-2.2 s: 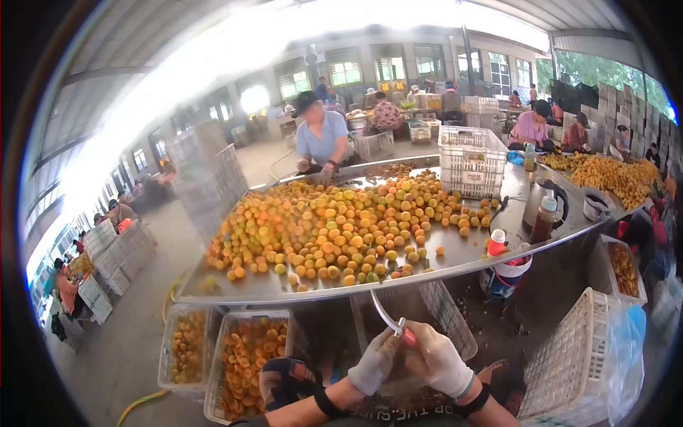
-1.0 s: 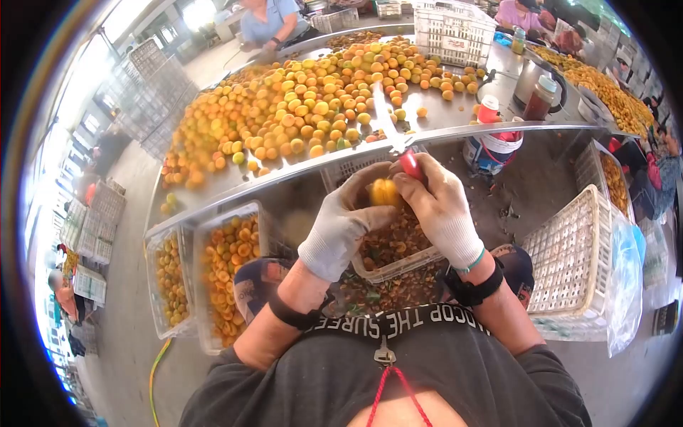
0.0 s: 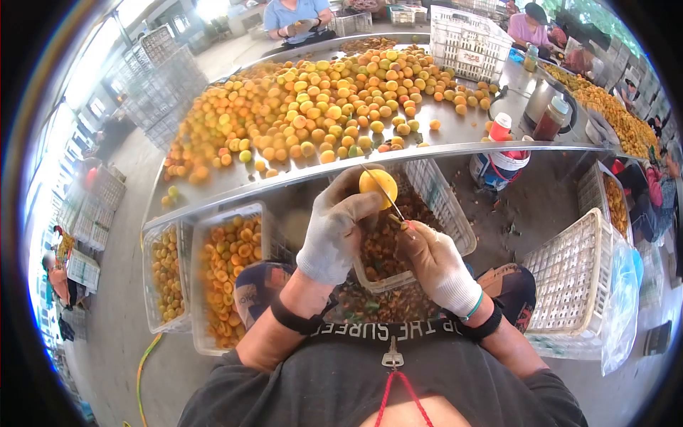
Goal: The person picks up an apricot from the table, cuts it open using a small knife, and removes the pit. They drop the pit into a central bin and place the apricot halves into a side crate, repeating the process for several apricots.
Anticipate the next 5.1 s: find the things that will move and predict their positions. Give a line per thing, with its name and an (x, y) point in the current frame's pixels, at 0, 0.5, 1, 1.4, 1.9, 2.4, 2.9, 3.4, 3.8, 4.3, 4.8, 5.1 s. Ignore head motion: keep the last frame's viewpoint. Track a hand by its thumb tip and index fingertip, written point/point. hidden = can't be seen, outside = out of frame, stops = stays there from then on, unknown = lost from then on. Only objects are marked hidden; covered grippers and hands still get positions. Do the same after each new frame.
red-handled curved knife: (397, 211) (402, 207) (405, 201) (426, 205) (432, 167) (393, 151) (351, 158) (340, 160) (317, 188) (309, 222) (347, 180) (337, 205)
yellow-orange apricot: (378, 189) (389, 184) (396, 185) (380, 187) (411, 216) hidden hidden hidden hidden hidden (340, 198) (342, 190)
left hand: (376, 197)/(383, 174) (382, 178)/(393, 172) (388, 174)/(401, 178) (363, 169)/(388, 180) (405, 200)/(410, 195) (391, 185)/(404, 186) (348, 183)/(368, 179) (344, 177)/(362, 170) (369, 212)/(381, 197) (374, 237)/(375, 213) (322, 181)/(341, 180) (318, 175)/(341, 174)
right hand: (404, 233)/(396, 244) (408, 224)/(410, 231) (411, 222)/(409, 223) (417, 219)/(421, 219) (419, 192)/(416, 197) (385, 169)/(391, 175) (347, 172)/(355, 174) (337, 167)/(344, 172) (329, 192)/(333, 187) (322, 213)/(328, 203) (335, 190)/(341, 185) (344, 210)/(348, 185)

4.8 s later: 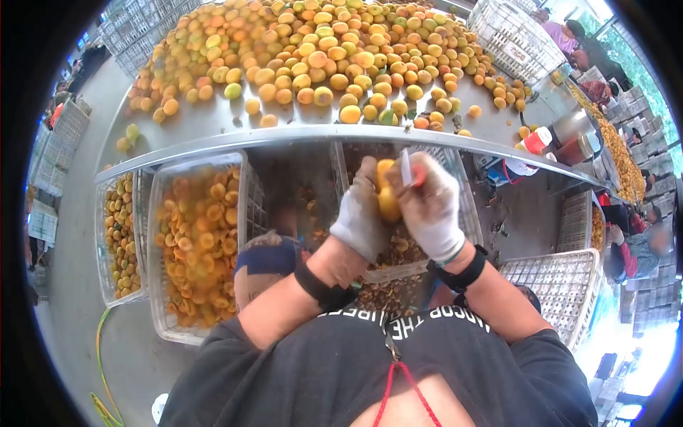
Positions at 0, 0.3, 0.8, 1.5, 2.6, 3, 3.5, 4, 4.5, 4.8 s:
red-handled curved knife: (410, 171) (395, 207) (501, 195) (629, 266) (597, 230) (591, 240) (512, 335) (478, 277) (451, 310) (464, 275)
yellow-orange apricot: (388, 190) (404, 187) (453, 254) (483, 266) (490, 253) (485, 249) (470, 267) (450, 288) (426, 312) (439, 301)
left hand: (361, 156)/(390, 162) (371, 154)/(405, 161) (480, 258)/(482, 213) (499, 265)/(502, 243) (499, 271)/(488, 239) (497, 276)/(490, 251) (493, 331)/(517, 303) (461, 228)/(482, 223) (460, 303)/(469, 276) (473, 301)/(484, 246)
right hand: (387, 179)/(400, 175) (402, 216)/(419, 185) (480, 235)/(464, 207) (643, 239)/(590, 269) (599, 194)/(569, 244) (596, 211)/(556, 254) (484, 351)/(484, 327) (488, 277)/(485, 251) (443, 294)/(457, 285) (461, 288)/(479, 262)

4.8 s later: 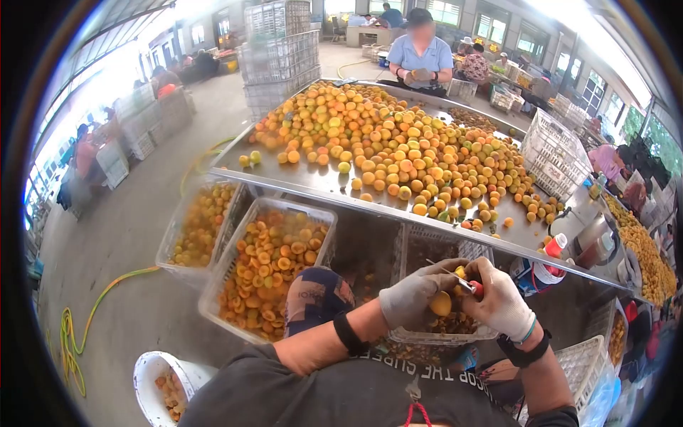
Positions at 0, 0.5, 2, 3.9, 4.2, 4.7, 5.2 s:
red-handled curved knife: (464, 284) (457, 295) (442, 285) (431, 165) (409, 163) (427, 206) (440, 256)
yellow-orange apricot: (448, 294) (444, 308) (432, 301) hidden hidden hidden hidden
orange apricot: hidden hidden hidden hidden hidden (411, 223) (422, 234)
left hand: (463, 281)/(475, 267) (466, 306)/(471, 287) (451, 284)/(457, 275) (419, 255)/(418, 260) (408, 242)/(411, 249) (407, 229)/(415, 218) (417, 235)/(425, 219)
right hand: (462, 292)/(473, 277) (463, 294)/(464, 286) (450, 289)/(456, 277) (426, 169)/(424, 162) (406, 166)/(403, 153) (418, 215)/(423, 223) (436, 270)/(443, 267)

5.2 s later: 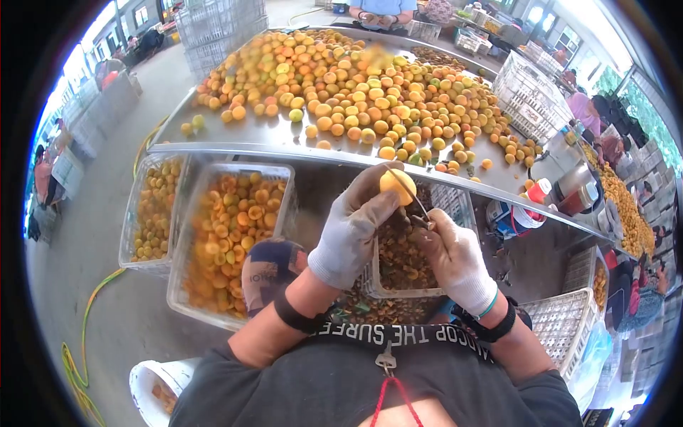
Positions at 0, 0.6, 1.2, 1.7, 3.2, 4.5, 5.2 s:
red-handled curved knife: (423, 213) (420, 219) (434, 221) (437, 219) (489, 181) (559, 216) (521, 211)
orange apricot: (397, 188) (407, 195) (427, 188) (436, 193) (463, 211) (444, 243) (443, 251)
left hand: (392, 190)/(399, 168) (400, 196)/(408, 177) (418, 185)/(434, 183) (421, 181)/(444, 195) (473, 222)/(473, 187) (444, 213)/(463, 230) (455, 229)/(466, 234)
right hand: (418, 232)/(426, 227) (417, 249)/(419, 236) (429, 244)/(436, 231) (434, 242)/(440, 234) (475, 192)/(465, 200) (556, 184)/(528, 226) (518, 189)/(507, 224)

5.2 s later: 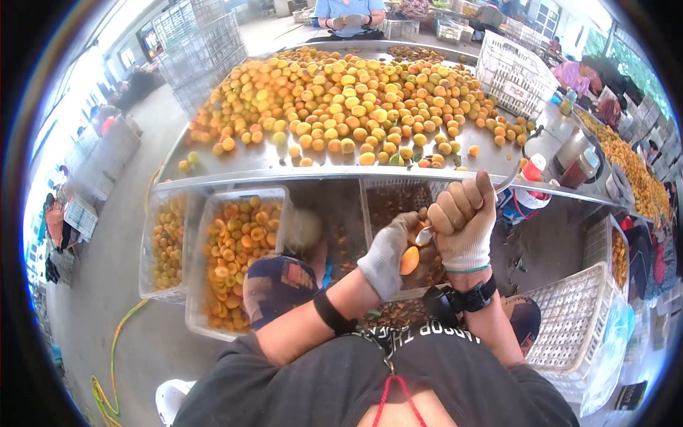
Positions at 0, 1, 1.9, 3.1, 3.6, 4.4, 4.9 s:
red-handled curved knife: (491, 192) (353, 139) (416, 196) (400, 217) (398, 216) (397, 224) (422, 212)
yellow apricot: hidden hidden (352, 193) (384, 200) (383, 202) (391, 205) (375, 194)
left hand: (422, 223)/(436, 227) (298, 194)/(306, 191) (352, 207)/(355, 166) (361, 196)/(395, 189) (380, 209)/(391, 191) (367, 188)/(400, 196) (376, 190)/(391, 191)
right hand: (484, 170)/(478, 209) (351, 148)/(353, 137) (398, 221)/(402, 213) (400, 239)/(402, 229) (400, 240)/(402, 231) (394, 240)/(403, 236) (411, 223)/(413, 229)

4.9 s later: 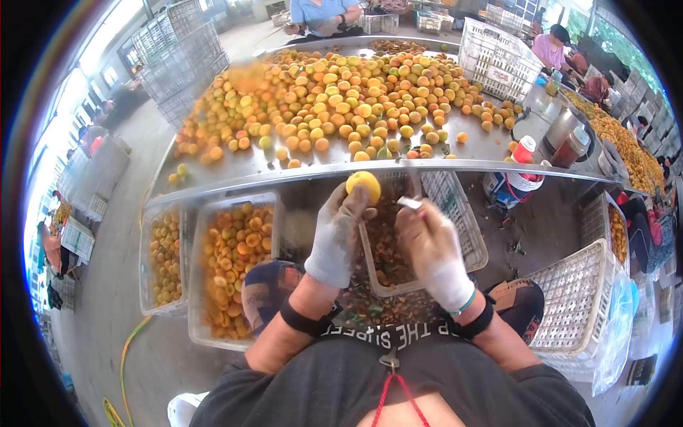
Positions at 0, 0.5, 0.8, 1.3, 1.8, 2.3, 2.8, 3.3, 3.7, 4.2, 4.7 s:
red-handled curved knife: (412, 203) (427, 181) (426, 192) (425, 196) (438, 193) (415, 215) (452, 197) (423, 224) (417, 226) (413, 230) (409, 230)
yellow apricot: (363, 189) (408, 205) hidden hidden hidden hidden (429, 225) (404, 207) (402, 212) (394, 206) (397, 204)
left hand: (362, 185)/(378, 184) (404, 213)/(418, 201) (400, 224)/(412, 221) (402, 212)/(421, 206) (401, 215)/(417, 213) (412, 223)/(433, 229) (410, 212)/(429, 210) (382, 193)/(404, 195) (384, 195)/(401, 201) (382, 194)/(391, 188) (369, 190)/(405, 198)
right hand: (401, 215)/(405, 221) (420, 195)/(422, 209) (422, 203)/(426, 211) (427, 208)/(434, 217) (430, 206)/(439, 218) (417, 230)/(431, 229) (450, 198)/(450, 216) (419, 240)/(426, 242) (410, 245)/(415, 248) (406, 247)/(416, 252) (408, 241)/(411, 240)

